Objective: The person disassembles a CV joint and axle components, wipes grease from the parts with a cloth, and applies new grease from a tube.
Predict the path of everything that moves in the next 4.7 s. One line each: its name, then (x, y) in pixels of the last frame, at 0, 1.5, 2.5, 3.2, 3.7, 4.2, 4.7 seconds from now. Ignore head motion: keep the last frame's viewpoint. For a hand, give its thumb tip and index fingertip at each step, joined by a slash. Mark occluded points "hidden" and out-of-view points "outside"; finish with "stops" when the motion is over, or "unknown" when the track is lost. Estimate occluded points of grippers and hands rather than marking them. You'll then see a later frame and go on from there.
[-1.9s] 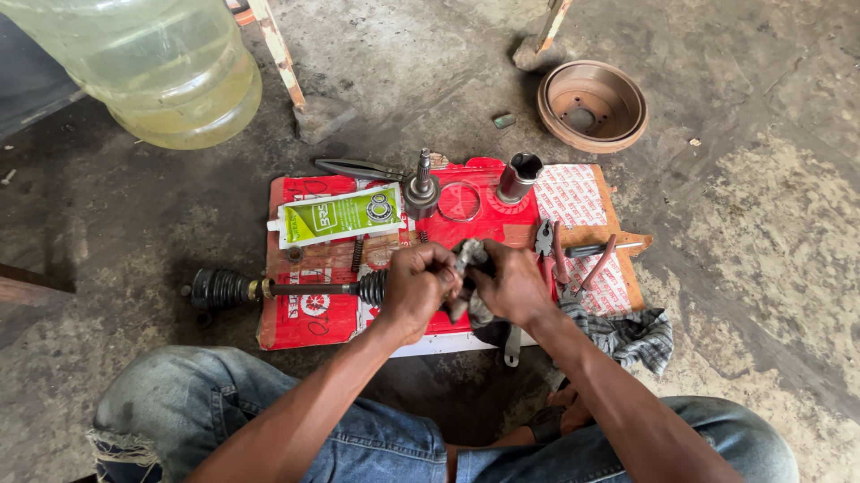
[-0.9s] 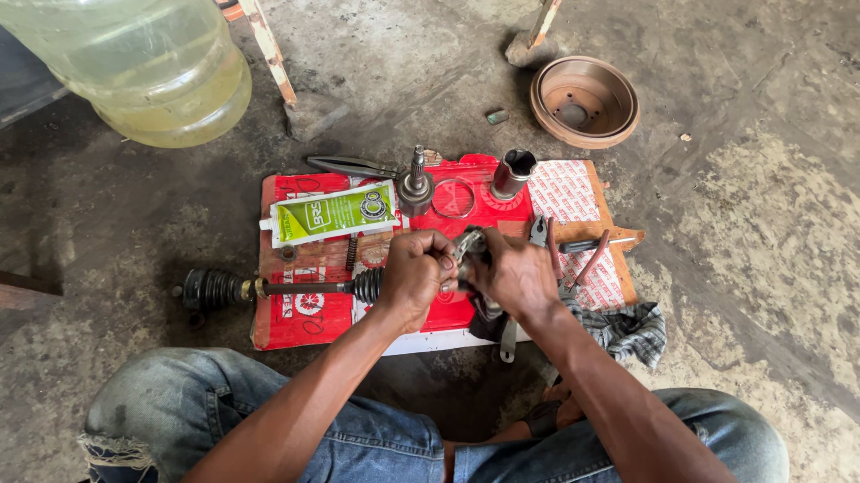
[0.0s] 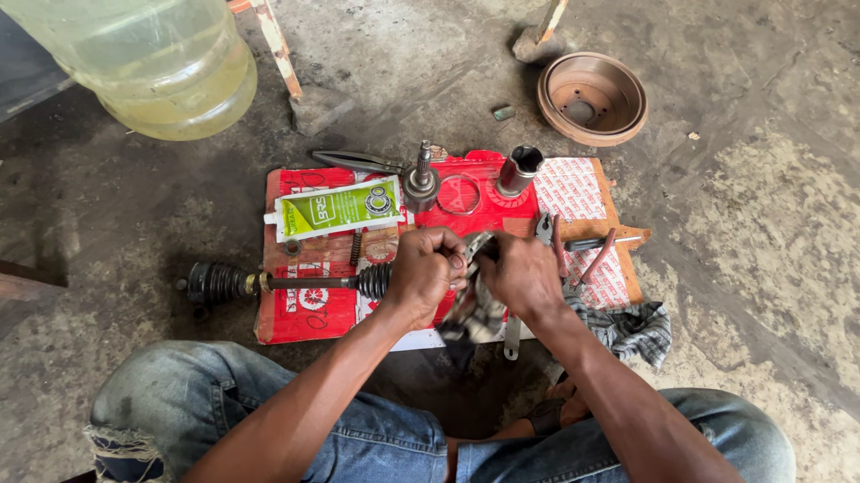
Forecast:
large metal boot clamp ring: (474, 248) (465, 260) (457, 259) (470, 270) (466, 288) (463, 270) (467, 245)
small greasy dark rag: (473, 302) (480, 286) (490, 281) (491, 283) (479, 269) (490, 266) (490, 275)
left hand: (460, 261)/(462, 259) (459, 242)/(466, 223) (463, 295)/(464, 231) (471, 297)/(477, 235) (464, 297)/(467, 237) (462, 295)/(471, 214) (470, 270)/(473, 246)
right hand: (485, 258)/(495, 251) (487, 243)/(471, 244) (499, 245)/(486, 248) (487, 238)/(473, 259) (469, 275)/(477, 230) (489, 253)/(494, 229) (489, 280)/(484, 250)

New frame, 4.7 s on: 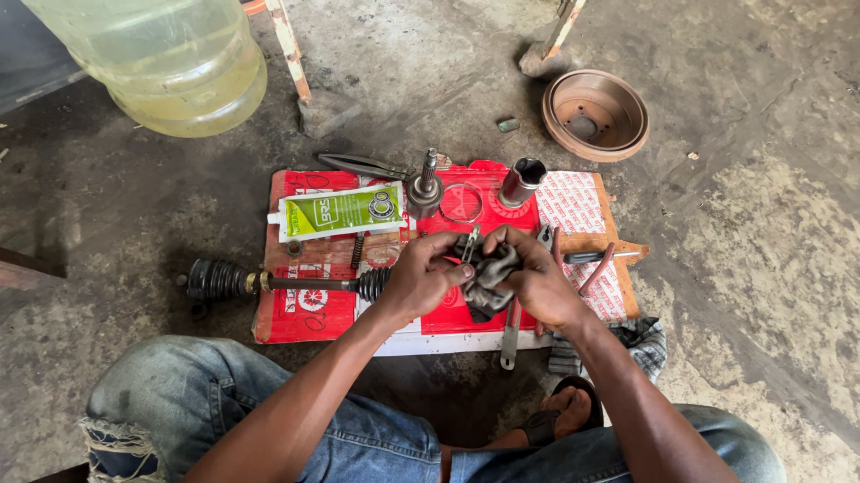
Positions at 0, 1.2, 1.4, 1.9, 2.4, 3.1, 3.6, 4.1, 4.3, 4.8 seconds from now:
large metal boot clamp ring: (469, 248) hidden hidden (484, 254) (487, 268) (484, 254) (471, 266) (481, 278) (491, 286) (479, 271)
small greasy dark rag: (490, 278) (470, 275) (473, 276) (504, 249) (494, 263) (507, 266) (486, 280) (503, 276) (495, 274) (498, 271)
left hand: (471, 272)/(474, 249) (442, 283)/(443, 289) (445, 287)/(459, 293) (460, 294)/(472, 293) (468, 297)/(477, 297) (471, 286)/(479, 290) (480, 291)/(482, 293) (475, 308)/(478, 308) (471, 309)/(477, 319) (453, 300)/(474, 307)
right hand: (489, 283)/(486, 253) (467, 266)/(470, 241) (470, 263)/(472, 243) (517, 219)/(506, 234) (500, 227)/(498, 221) (516, 215)/(516, 212) (474, 261)/(470, 240) (501, 245)/(482, 229) (488, 248)/(479, 238) (521, 226)/(479, 221)

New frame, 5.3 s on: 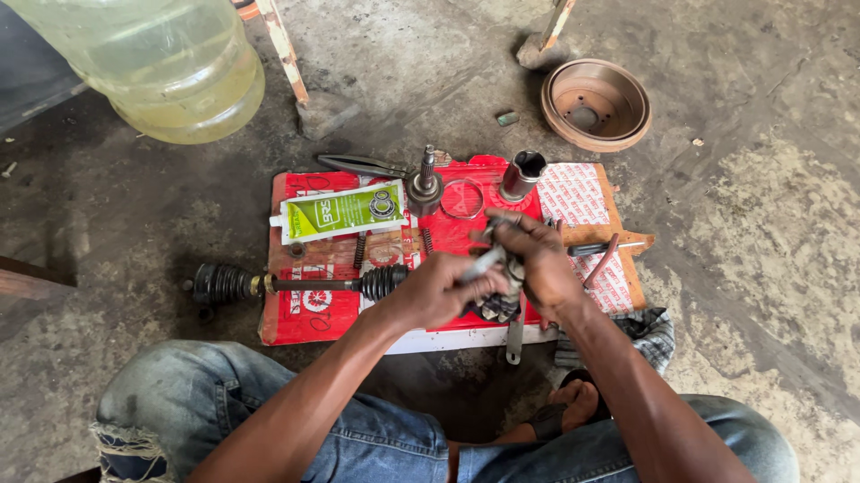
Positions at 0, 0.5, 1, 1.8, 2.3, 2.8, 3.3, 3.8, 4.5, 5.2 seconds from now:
large metal boot clamp ring: (481, 266) hidden hidden (464, 278) (439, 250) (455, 284) (426, 256) (450, 256) (479, 257) (481, 221)
small greasy dark rag: (501, 279) (480, 273) (471, 275) (497, 266) (495, 281) (475, 275) (489, 270) (461, 296) (583, 298) (592, 278)
left hand: (490, 290)/(500, 286) (476, 272)/(483, 264) (471, 285)/(483, 251) (488, 295)/(483, 295) (413, 223)/(429, 244) (444, 249)/(459, 269) (435, 250)/(445, 254) (448, 267)/(468, 278) (460, 240)/(472, 254) (465, 224)/(464, 214)
right hand: (503, 228)/(487, 216) (464, 255)/(455, 224) (465, 274)/(444, 249) (482, 244)/(466, 219) (503, 232)/(499, 204) (464, 248)/(456, 217) (489, 241)/(498, 191) (470, 294)/(443, 252) (568, 305)/(550, 254) (541, 219)/(563, 170)

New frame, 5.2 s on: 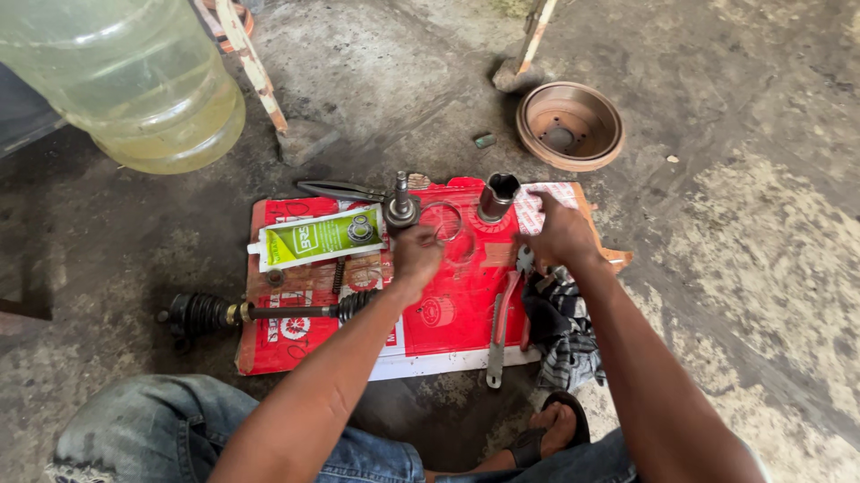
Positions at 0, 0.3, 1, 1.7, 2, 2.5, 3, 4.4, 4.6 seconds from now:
small greasy dark rag: (551, 306) (551, 306) (551, 306) (540, 262) (410, 308) (407, 285) (537, 203) (492, 224) (492, 224)
cylindrical steel CV joint housing: (497, 197) (501, 195) (449, 298) (437, 334) stops
green and white grease pouch: (321, 237) (321, 237) (326, 243) (372, 276) (388, 287) (394, 290) (380, 246) (340, 242) (343, 236)
small white screw cap: (253, 248) (253, 248) hidden hidden hidden hidden (316, 340) (427, 266) (426, 272)
left hand: (440, 245)/(439, 235) (435, 261)/(437, 260) (305, 273)/(296, 230) (339, 298)/(356, 271) (387, 312)/(388, 282) (391, 317)/(387, 275) (376, 278)/(380, 258) (402, 257)/(393, 245) (400, 258)/(391, 239)
right hand: (511, 240)/(531, 190) (481, 213)/(517, 183) (446, 327)/(460, 276) (564, 266)/(556, 230) (425, 304)/(417, 269) (440, 292)/(420, 259) (551, 202)/(548, 197) (437, 274)/(429, 254) (427, 271)/(423, 283)

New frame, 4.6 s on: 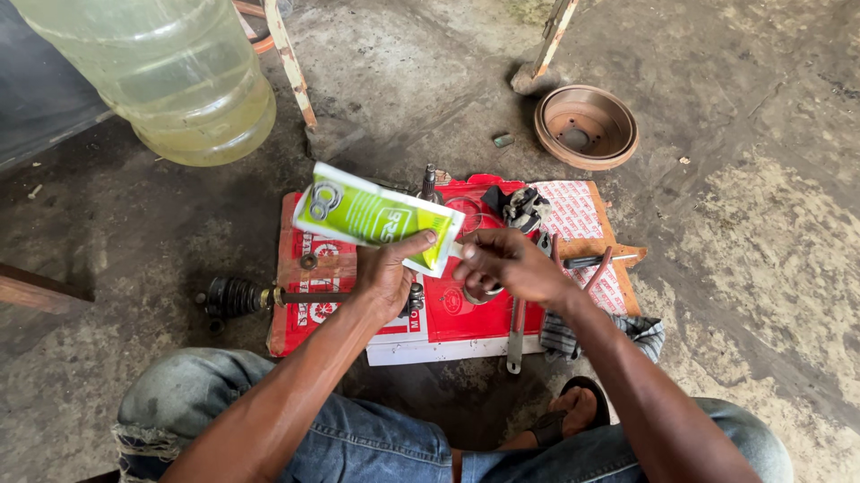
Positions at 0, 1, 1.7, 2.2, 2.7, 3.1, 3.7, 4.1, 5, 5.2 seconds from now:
green and white grease pouch: (379, 219) (370, 217) (372, 227) (363, 216) (365, 214) (365, 209) (363, 213) (358, 213) (374, 212) (379, 211)
left hand: (433, 239)/(422, 222) (424, 233)/(417, 219) (426, 240)/(415, 224) (422, 233)/(411, 219) (427, 235)/(414, 220) (424, 234)/(414, 218) (426, 236)/(417, 221) (424, 235)/(413, 220) (385, 209)/(408, 216) (378, 207)/(410, 222)
right hand: (459, 249)/(453, 262) (446, 264)/(454, 268) (447, 264)/(456, 252) (450, 250)/(443, 265) (446, 253)/(446, 258) (461, 230)/(450, 269) (451, 255)/(455, 252) (448, 257)/(453, 251) (642, 278)/(658, 277) (648, 262)/(651, 255)

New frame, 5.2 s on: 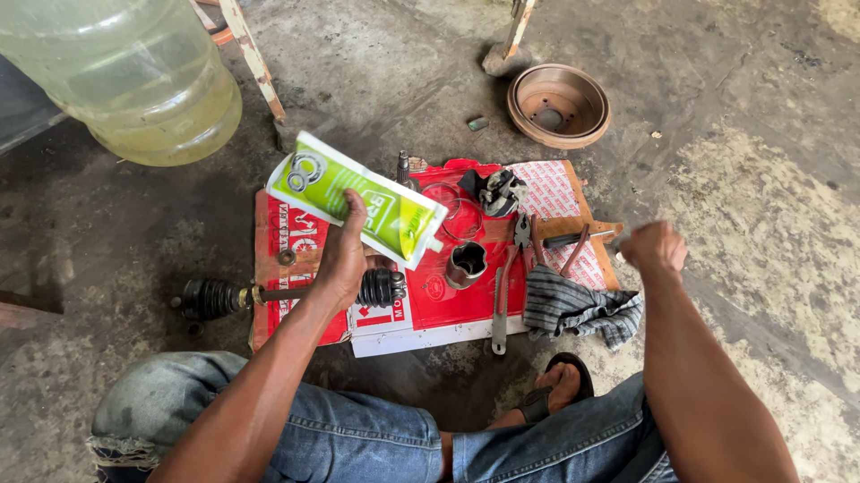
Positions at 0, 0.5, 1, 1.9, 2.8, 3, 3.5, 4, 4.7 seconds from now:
green and white grease pouch: (357, 200) (425, 240) (456, 263) (510, 198) (505, 200) (496, 207) stops
left hand: (356, 196)/(390, 211) (416, 226)/(429, 232) (457, 231)/(459, 235) (502, 183)/(504, 173) (488, 186)/(496, 180) (489, 191)/(492, 186) (479, 202)/(482, 206) (469, 211)/(484, 197) (474, 205)/(480, 203)
right hand: (631, 241)/(634, 234) (456, 227)/(450, 227) (455, 239)/(474, 249) (515, 192)/(520, 189) (515, 202)/(511, 193) (519, 213)/(500, 196) (517, 224)/(500, 211) (509, 229)/(498, 203) (514, 225)/(505, 206)

